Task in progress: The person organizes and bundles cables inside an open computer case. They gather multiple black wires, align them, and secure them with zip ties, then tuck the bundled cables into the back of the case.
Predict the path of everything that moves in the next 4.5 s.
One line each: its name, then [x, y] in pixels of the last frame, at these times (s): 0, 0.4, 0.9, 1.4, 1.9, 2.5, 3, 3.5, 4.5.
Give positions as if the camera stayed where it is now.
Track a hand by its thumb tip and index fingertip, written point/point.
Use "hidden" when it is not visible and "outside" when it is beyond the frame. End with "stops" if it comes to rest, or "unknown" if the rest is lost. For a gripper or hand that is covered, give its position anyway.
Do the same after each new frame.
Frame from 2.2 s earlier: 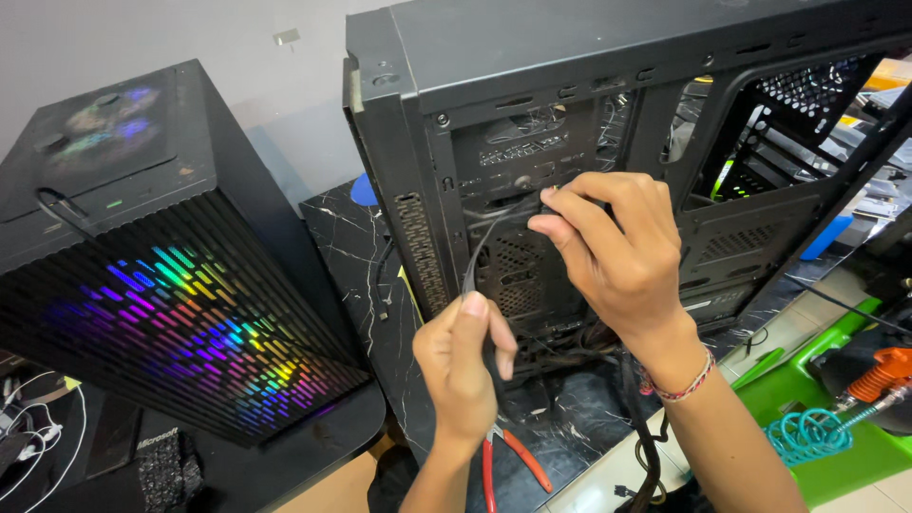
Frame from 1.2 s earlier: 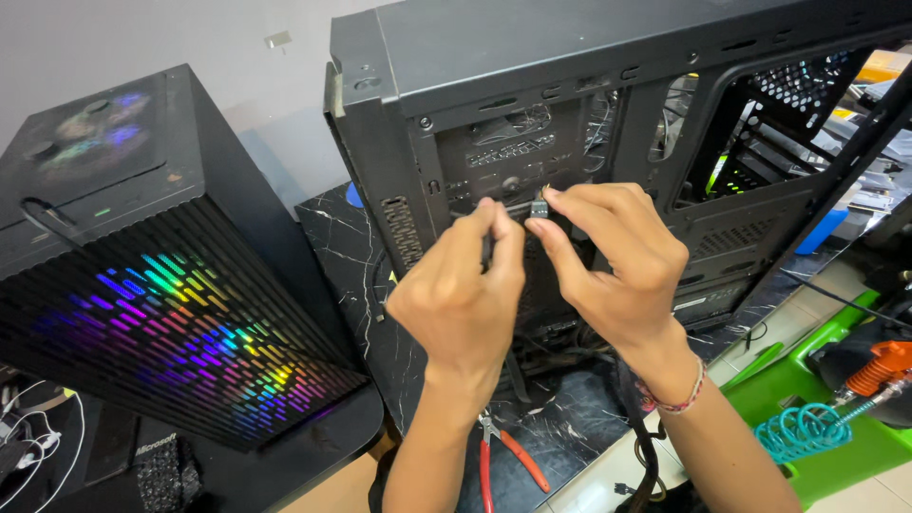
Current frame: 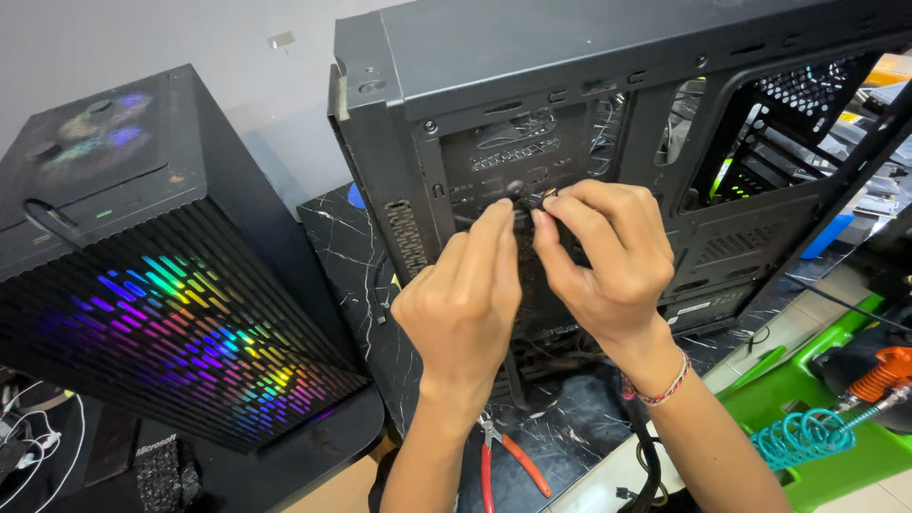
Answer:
flat black SATA cable: [520, 209] [501, 225] [521, 223] [518, 228] [520, 232] [522, 250] [538, 266] [514, 279] [549, 272]
left hand: [497, 217]/[504, 203] [487, 237]/[523, 204] [485, 228]/[511, 205] [479, 244]/[509, 206] [475, 247]/[505, 212] [530, 260]/[508, 245] [552, 314]/[540, 304] [541, 321]/[511, 310] [548, 319]/[524, 317]
right hand: [547, 200]/[550, 207] [562, 212]/[568, 211] [534, 204]/[543, 210] [540, 200]/[532, 205] [531, 189]/[548, 205] [534, 246]/[542, 215] [533, 209]/[536, 211] [526, 240]/[512, 244] [559, 237]/[525, 236]

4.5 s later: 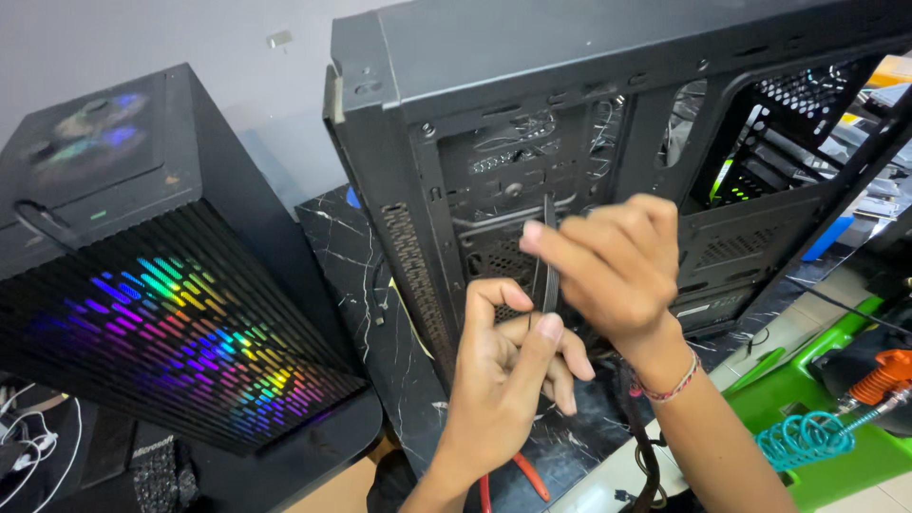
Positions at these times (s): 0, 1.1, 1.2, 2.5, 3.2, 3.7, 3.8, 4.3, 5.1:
flat black SATA cable: [550, 274] [543, 270] [544, 264] [515, 239] [513, 237] [517, 233] [516, 233] [506, 237] [518, 225]
left hand: [549, 320]/[525, 319] [540, 313]/[509, 321] [538, 318]/[520, 328] [543, 312]/[494, 292] [494, 255]/[496, 239] [489, 241]/[496, 220] [493, 237]/[501, 214] [486, 242]/[491, 228] [508, 252]/[503, 224]
right hand: [560, 239]/[526, 238] [556, 242]/[532, 230] [549, 199]/[533, 207] [517, 226]/[530, 218] [530, 261]/[529, 222] [537, 237]/[537, 242] [532, 234]/[535, 241] [524, 237]/[524, 252] [537, 217]/[534, 216]

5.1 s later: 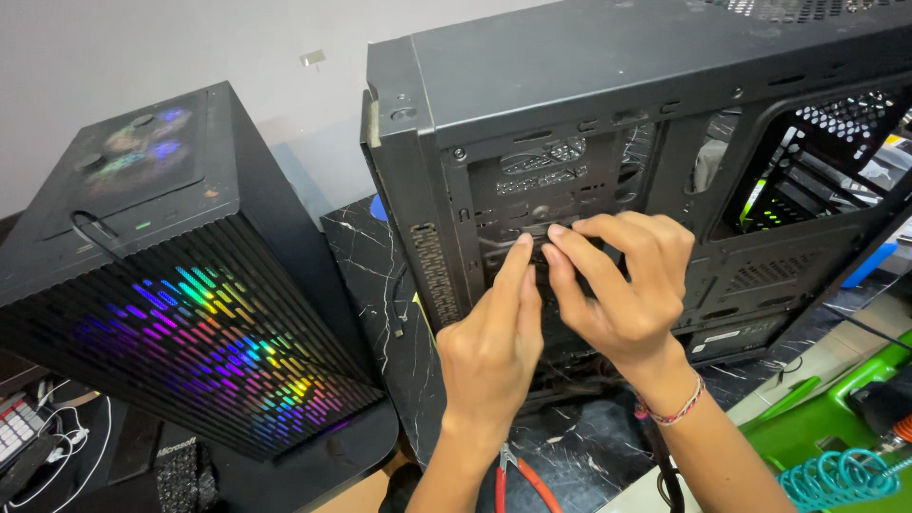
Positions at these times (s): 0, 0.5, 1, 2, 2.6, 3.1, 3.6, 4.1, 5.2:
left hand: [528, 272]/[524, 244] [534, 277]/[536, 237] [539, 280]/[514, 239] [522, 267]/[517, 235] [518, 278]/[512, 238] [515, 276]/[512, 237] [529, 290]/[516, 242] [593, 366]/[583, 386] [643, 443]/[625, 459]
right hand: [558, 238]/[555, 236] [561, 237]/[553, 234] [562, 242]/[556, 244] [569, 223]/[553, 227] [549, 237]/[532, 232] [553, 248]/[537, 235] [564, 264]/[551, 255] [629, 349]/[643, 347] [722, 433]/[720, 441]

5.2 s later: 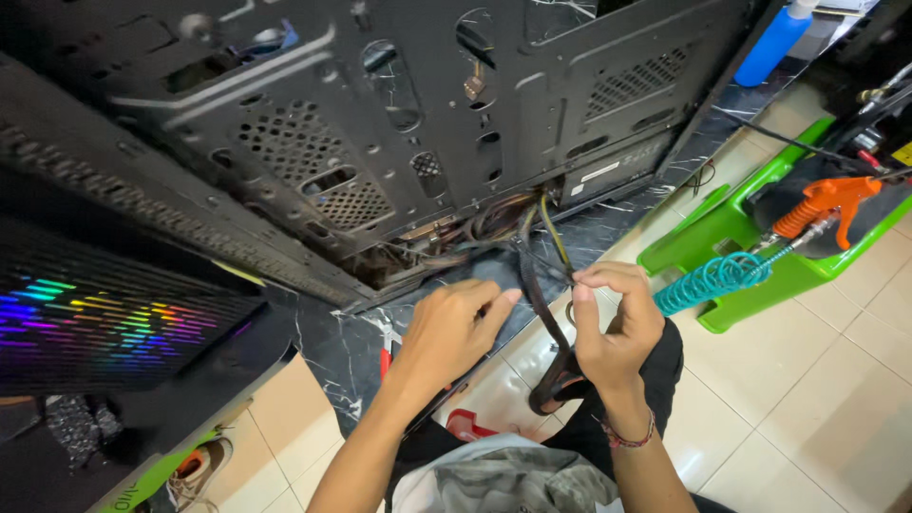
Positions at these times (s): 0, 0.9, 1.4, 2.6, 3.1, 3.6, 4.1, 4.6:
thin black cable with plug: hidden hidden hidden [432, 319] [425, 315] [418, 285] stops
looped multicolored wire bundle: [435, 259] [435, 259] [435, 259] [426, 288] [428, 290] [438, 276] stops
left hand: [510, 301]/[496, 319] [509, 324]/[529, 298] [508, 324]/[515, 322] [429, 323]/[424, 284] [413, 314]/[412, 291] [415, 299]/[414, 288] [417, 310]/[407, 306] [414, 307]/[404, 304]
right hand: [585, 278]/[583, 286] [568, 274]/[573, 245] [545, 281]/[544, 263] [447, 305]/[446, 311] [447, 309]/[451, 324] [442, 311]/[452, 320] [517, 302]/[511, 299] [531, 313]/[517, 296]

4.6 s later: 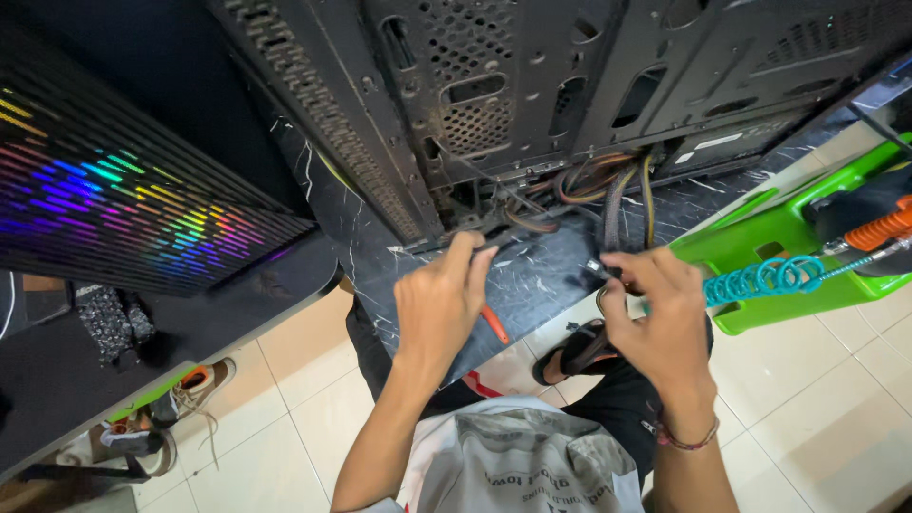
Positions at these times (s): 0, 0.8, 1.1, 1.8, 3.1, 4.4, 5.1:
thin black cable with plug: [502, 239] [533, 267] [517, 265] [518, 247] [556, 290] [541, 260] [530, 266]
thick black sleeved power cable: [613, 232] [613, 232] [613, 232] [623, 253] [617, 231] stops
left hand: [492, 255]/[481, 250] [509, 297]/[507, 311] [498, 291]/[493, 298] [523, 254]/[507, 236] [541, 351]/[546, 353] [544, 279]/[523, 292] [537, 296]/[527, 294]
right hand: [611, 281]/[602, 260] [672, 261]/[659, 261] [672, 264]/[659, 265] [593, 273]/[628, 262] [564, 288]/[563, 274] [574, 265]/[546, 272] [547, 248]/[542, 259]

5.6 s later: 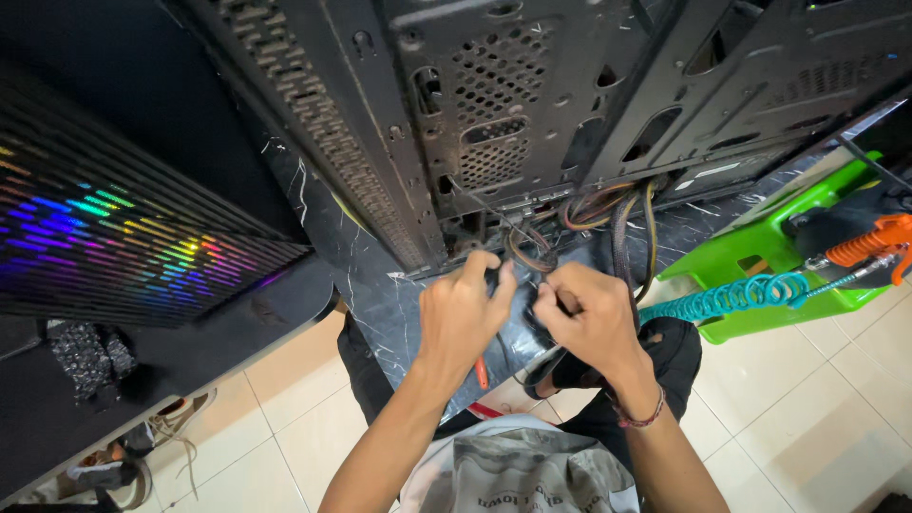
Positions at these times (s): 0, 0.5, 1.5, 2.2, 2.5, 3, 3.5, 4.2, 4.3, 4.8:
thin black cable with plug: [524, 289] [525, 291] [530, 304] [530, 285] [536, 273] [543, 271] [543, 271] [545, 270] [545, 269] [555, 265]
looped multicolored wire bundle: [530, 256] [530, 256] [530, 256] [530, 256] [530, 256] [530, 256] [537, 245] [538, 243] [536, 245] [540, 274]
left hand: [507, 270]/[496, 270] [512, 272]/[503, 264] [515, 282]/[505, 273] [517, 283]/[502, 270] [521, 280]/[506, 262] [521, 275]/[516, 256] [525, 274]/[535, 262] [520, 268]/[548, 228] [516, 273]/[536, 254] [543, 292]/[531, 272]
right hand: [542, 285]/[551, 301] [525, 330]/[548, 345] [534, 331]/[558, 345] [548, 282]/[563, 298] [531, 286]/[544, 301] [534, 287]/[545, 307] [535, 288]/[546, 309] [535, 289]/[547, 308] [534, 290]/[546, 306] [540, 283]/[561, 312]

